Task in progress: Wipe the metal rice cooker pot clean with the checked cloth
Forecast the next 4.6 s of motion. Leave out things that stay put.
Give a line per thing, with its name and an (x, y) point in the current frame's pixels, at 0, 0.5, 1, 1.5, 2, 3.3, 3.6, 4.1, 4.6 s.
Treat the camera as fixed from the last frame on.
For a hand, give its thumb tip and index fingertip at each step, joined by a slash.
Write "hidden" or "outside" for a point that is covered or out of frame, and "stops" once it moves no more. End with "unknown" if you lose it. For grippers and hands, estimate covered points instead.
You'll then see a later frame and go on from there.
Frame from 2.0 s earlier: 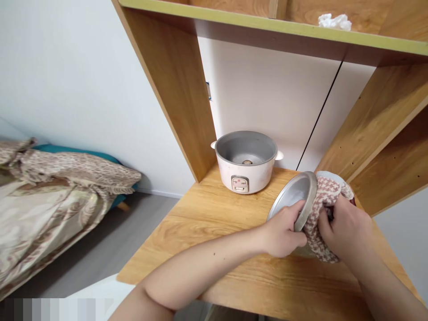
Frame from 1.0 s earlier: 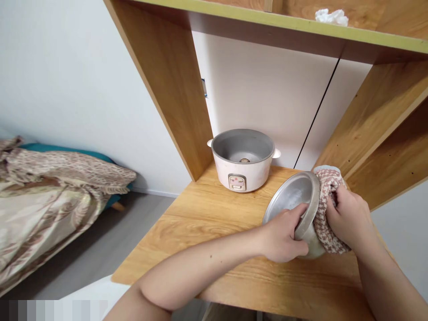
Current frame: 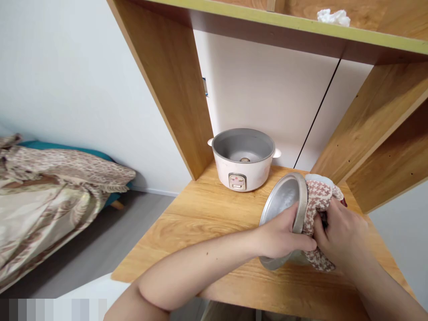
metal rice cooker inner pot: (291, 218) (296, 215) (293, 216) (295, 217) (298, 218) (300, 219) (301, 220) (300, 219) (293, 209)
pink and white checked cloth: (318, 221) (326, 218) (322, 221) (320, 220) (326, 218) (329, 216) (332, 216) (330, 214) (313, 218)
left hand: (319, 250)/(325, 217) (304, 256)/(326, 240) (305, 251)/(317, 237) unknown
right hand: (318, 211)/(323, 220) (323, 202)/(333, 210) (320, 206)/(327, 215) (319, 207)/(327, 217) (324, 202)/(334, 211) (327, 199)/(334, 207) (326, 196)/(333, 204) (326, 196)/(333, 205) (313, 211)/(315, 218)

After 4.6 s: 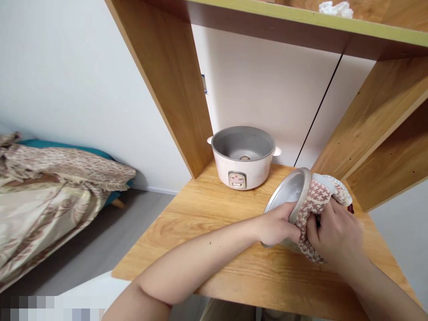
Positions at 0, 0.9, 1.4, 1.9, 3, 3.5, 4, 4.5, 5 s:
metal rice cooker inner pot: (294, 207) (298, 214) (299, 216) (298, 214) (298, 215) (297, 214) (290, 215) (291, 216) (288, 213)
pink and white checked cloth: (313, 217) (328, 214) (323, 220) (318, 225) (325, 213) (323, 215) (314, 220) (320, 215) (314, 216)
left hand: (304, 242)/(309, 227) (300, 255)/(303, 243) (303, 254)/(312, 242) (308, 253)/(318, 242) (302, 252)/(308, 242) (302, 252)/(312, 241) (307, 248)/(313, 229) (306, 248)/(312, 236) (305, 243)/(307, 231)
right hand: (313, 209)/(316, 217) (325, 196)/(334, 204) (323, 206)/(329, 214) (317, 215)/(321, 219) (324, 192)/(326, 201) (323, 199)/(325, 204) (313, 207)/(315, 211) (318, 196)/(325, 206) (313, 203)/(315, 209)

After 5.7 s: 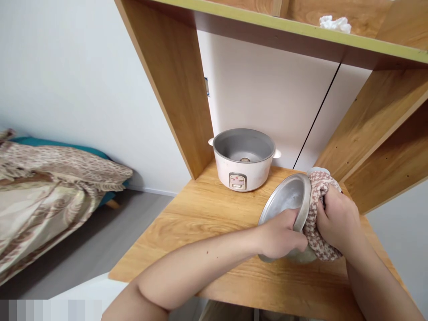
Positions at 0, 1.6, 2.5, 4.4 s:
pink and white checked cloth: (319, 215) (311, 220) (315, 219) (317, 216)
right hand: (317, 196)/(320, 202) (313, 208)/(314, 213) (314, 204)/(316, 208) (316, 200)/(317, 204)

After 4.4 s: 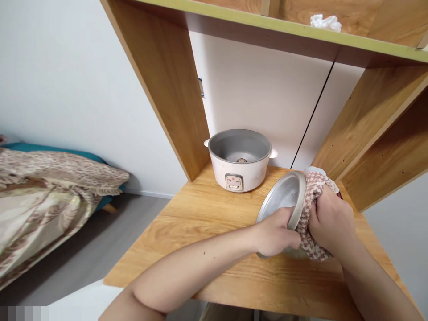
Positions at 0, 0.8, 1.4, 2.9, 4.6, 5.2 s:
right hand: (311, 199)/(312, 203) (314, 194)/(315, 200) (307, 206)/(308, 211) (312, 195)/(315, 203) (306, 207)/(307, 209) (306, 205)/(307, 208)

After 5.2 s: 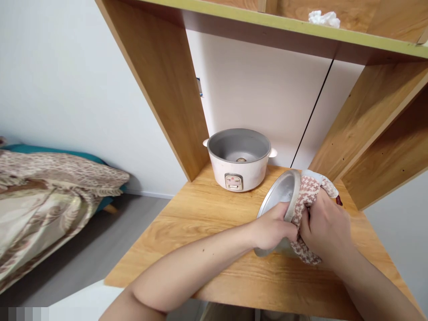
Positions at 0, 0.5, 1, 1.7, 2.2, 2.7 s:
pink and white checked cloth: (306, 217) (313, 214) (314, 212) (308, 215) (302, 217) (304, 216)
left hand: (298, 239)/(302, 229) (299, 249)/(307, 237) (301, 252)/(315, 234) (300, 243)/(306, 229) (297, 239)/(300, 225) (296, 239)/(298, 227)
right hand: (305, 204)/(307, 207) (312, 197)/(313, 202) (313, 195)/(312, 198) (309, 202)/(309, 207) (307, 207)/(305, 213) (305, 206)/(305, 209)

